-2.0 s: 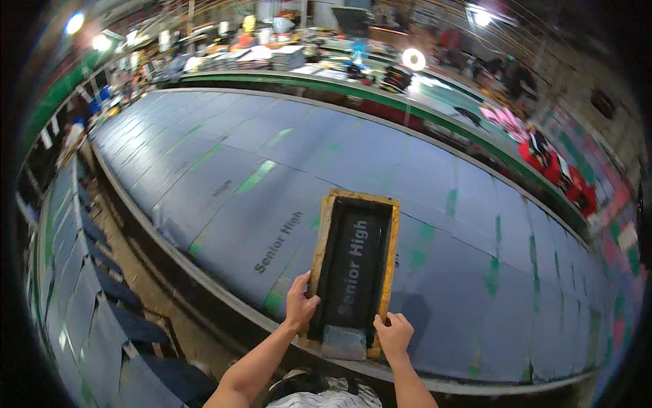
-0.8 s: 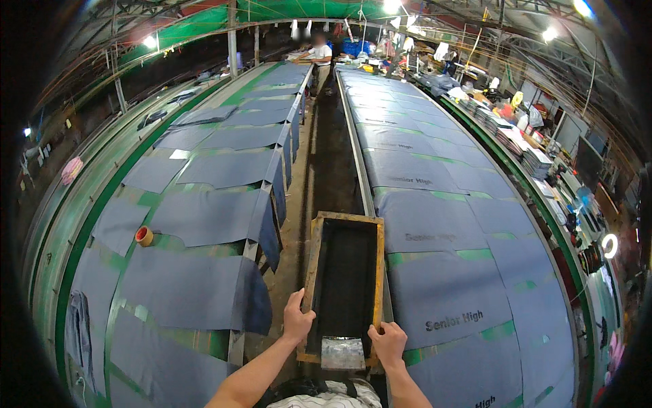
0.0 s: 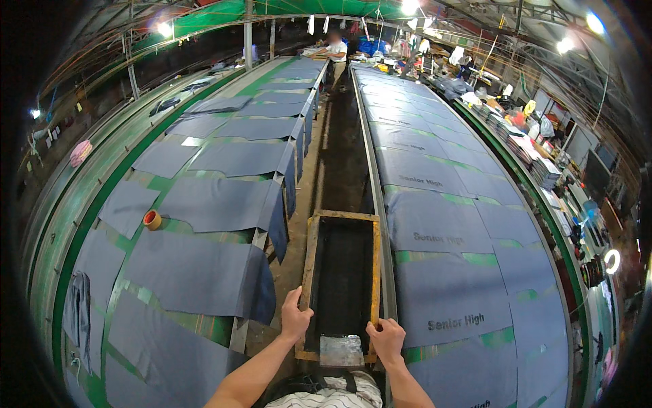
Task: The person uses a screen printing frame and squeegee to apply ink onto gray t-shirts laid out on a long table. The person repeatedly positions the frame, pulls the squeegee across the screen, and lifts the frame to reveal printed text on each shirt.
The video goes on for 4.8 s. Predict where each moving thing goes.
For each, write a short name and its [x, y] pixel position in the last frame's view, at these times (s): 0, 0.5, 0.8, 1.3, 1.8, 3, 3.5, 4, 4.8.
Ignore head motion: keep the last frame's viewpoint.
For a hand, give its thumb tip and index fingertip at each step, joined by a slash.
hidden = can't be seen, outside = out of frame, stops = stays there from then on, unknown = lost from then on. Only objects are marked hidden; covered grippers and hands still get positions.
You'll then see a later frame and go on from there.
yellow wooden screen printing frame: [341, 289] [342, 290] [340, 290] [339, 289] [347, 289] [333, 194] [333, 147] [334, 115] [336, 90]
small gray squeegee: [341, 351] [341, 352] [338, 352] [337, 350] [339, 350] [338, 239] [337, 177] [336, 134] [341, 101]
left hand: [308, 311]/[300, 287] [308, 311]/[301, 288] [307, 311]/[299, 287] [304, 310]/[297, 286] [311, 308]/[306, 284] [309, 213]/[302, 198] [314, 161]/[308, 152] [320, 123]/[315, 117] [327, 96]/[323, 93]
right hand: [370, 324]/[378, 323] [370, 327]/[378, 326] [367, 326]/[376, 324] [366, 325]/[374, 326] [371, 328]/[379, 328] [358, 216]/[363, 216] [353, 163]/[357, 162] [349, 126]/[352, 125] [348, 96]/[350, 96]

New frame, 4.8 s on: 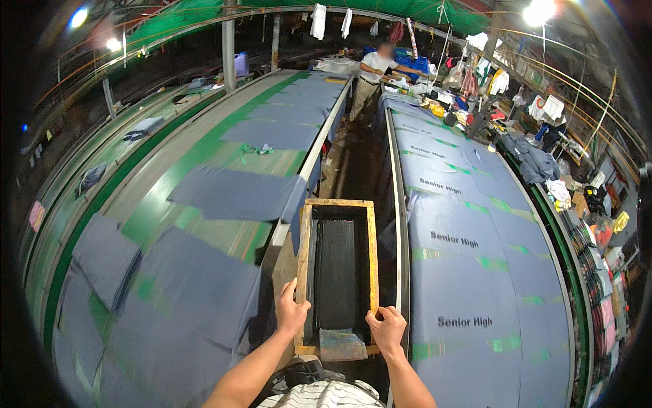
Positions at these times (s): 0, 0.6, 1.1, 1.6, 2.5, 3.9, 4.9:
yellow wooden screen printing frame: [338, 277] [352, 167] [355, 127] [358, 107] [349, 87] [328, 82] [328, 86]
small gray squeegee: [342, 345] [356, 210] [362, 153] [363, 124] [359, 98] [343, 87] [343, 90]
left hand: [305, 304]/[295, 281] [331, 184]/[325, 170] [341, 139]/[336, 130] [347, 114]/[343, 108] [345, 93]/[339, 89] [332, 88]/[326, 86] [332, 90]/[326, 89]
right hand: [369, 315]/[377, 312] [374, 187]/[378, 187] [373, 137]/[377, 137] [372, 114]/[375, 114] [361, 92]/[363, 91] [338, 83]/[338, 83] [337, 86]/[337, 87]

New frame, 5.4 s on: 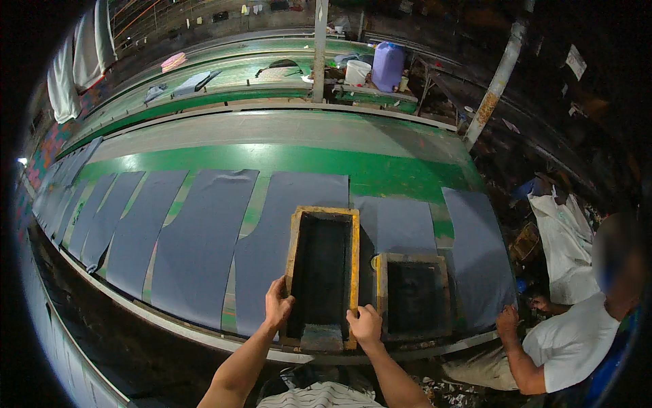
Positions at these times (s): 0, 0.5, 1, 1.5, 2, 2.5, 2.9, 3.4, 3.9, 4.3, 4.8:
small gray squeegee: [321, 337] [321, 337] [322, 338] [322, 335] [326, 270] [328, 223] [330, 247] [323, 337] stops
right hand: [348, 312]/[357, 313] [349, 311]/[358, 313] [321, 348]/[322, 333] [332, 339]/[328, 331] [332, 274]/[330, 270] [334, 228]/[334, 223] [334, 250]/[336, 247] [332, 347]/[326, 335] [354, 308]/[368, 302] [349, 308]/[360, 309] [353, 306]/[362, 304]

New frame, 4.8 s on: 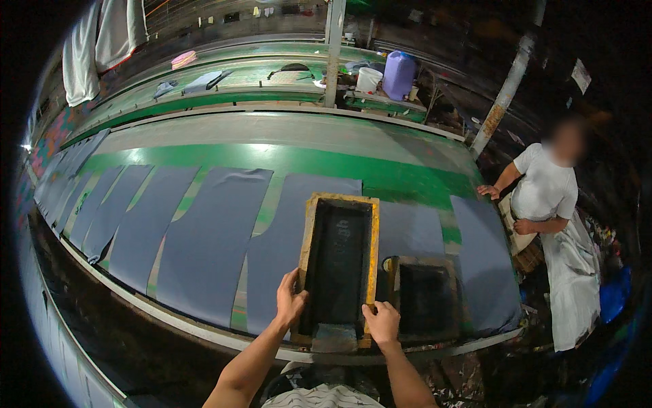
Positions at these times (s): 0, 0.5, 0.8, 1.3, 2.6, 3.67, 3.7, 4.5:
yellow wooden screen printing frame: [338, 270] [306, 261] [259, 254] [225, 255] [228, 261] stops
small gray squeegee: [334, 339] [304, 327] [251, 318] [215, 311] [219, 317] [220, 320] [220, 320] [218, 310]
left hand: [303, 293]/[299, 269] [274, 282]/[269, 259] [229, 272]/[228, 249] [200, 269]/[201, 249] [202, 277]/[202, 257] stops
right hand: [365, 306]/[374, 305] [334, 296]/[344, 297] [284, 290]/[295, 292] [242, 287]/[252, 290] [243, 293]/[253, 298] [244, 298]/[253, 301] [244, 298]/[254, 301] [218, 319]/[214, 305]

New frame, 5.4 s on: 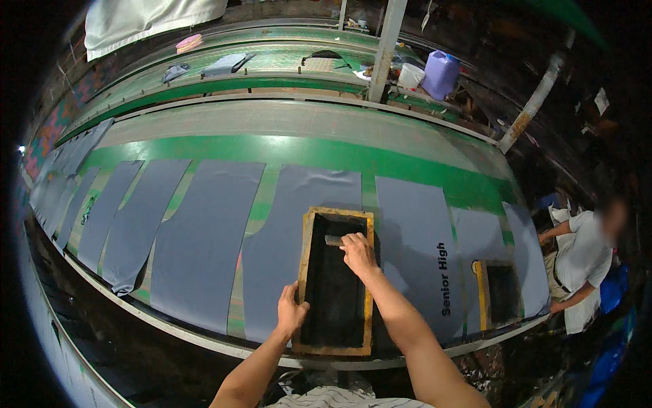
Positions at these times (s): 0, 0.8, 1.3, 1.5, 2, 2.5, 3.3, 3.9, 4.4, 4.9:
yellow wooden screen printing frame: [336, 282] [335, 282] [336, 284] [334, 284] [336, 282] [351, 274] [487, 290] [512, 277] [524, 282] [529, 275]
small gray squeegee: [340, 241] [338, 266] [334, 341] [335, 344] [335, 344] [350, 344] [484, 345] [513, 326] [529, 326] [533, 317]
left hand: [306, 305]/[297, 283] [303, 304]/[297, 283] [304, 299]/[297, 279] [303, 299]/[296, 279] [305, 298]/[296, 276] [312, 296]/[306, 270] [458, 309]/[456, 285] [492, 297]/[489, 276] [508, 304]/[504, 286] [516, 293]/[515, 276]
right hand: [345, 246]/[345, 243] [341, 270]/[343, 266] [337, 352]/[335, 339] [343, 345]/[349, 332] [359, 315]/[370, 318] [378, 316]/[385, 318] [499, 323]/[500, 324] [521, 306]/[522, 307] [534, 304]/[535, 305] [536, 297]/[536, 296]

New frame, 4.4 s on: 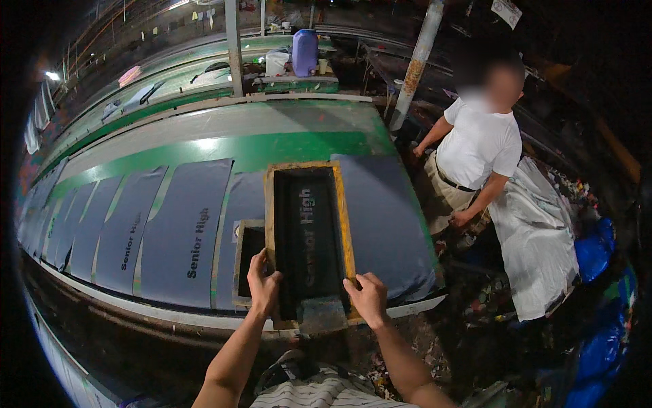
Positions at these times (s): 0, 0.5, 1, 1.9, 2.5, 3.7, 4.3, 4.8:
yellow wooden screen printing frame: [309, 245] [341, 236] [385, 231] [400, 239] stops
small gray squeegee: [321, 315] [350, 302] [403, 286] [415, 289] [415, 291] [412, 289] [391, 210] [391, 205]
left hand: [276, 275]/[266, 249] [307, 263]/[300, 237] [362, 258]/[353, 237] [379, 264]/[370, 244] [376, 267]/[367, 248] [378, 265]/[370, 247] stops
right hand: [346, 281]/[357, 283] [373, 271]/[382, 270] [414, 259]/[420, 256] [427, 266]/[430, 263] [427, 268]/[431, 267] [425, 288]/[420, 280] [399, 212]/[398, 208] [399, 205]/[397, 202]

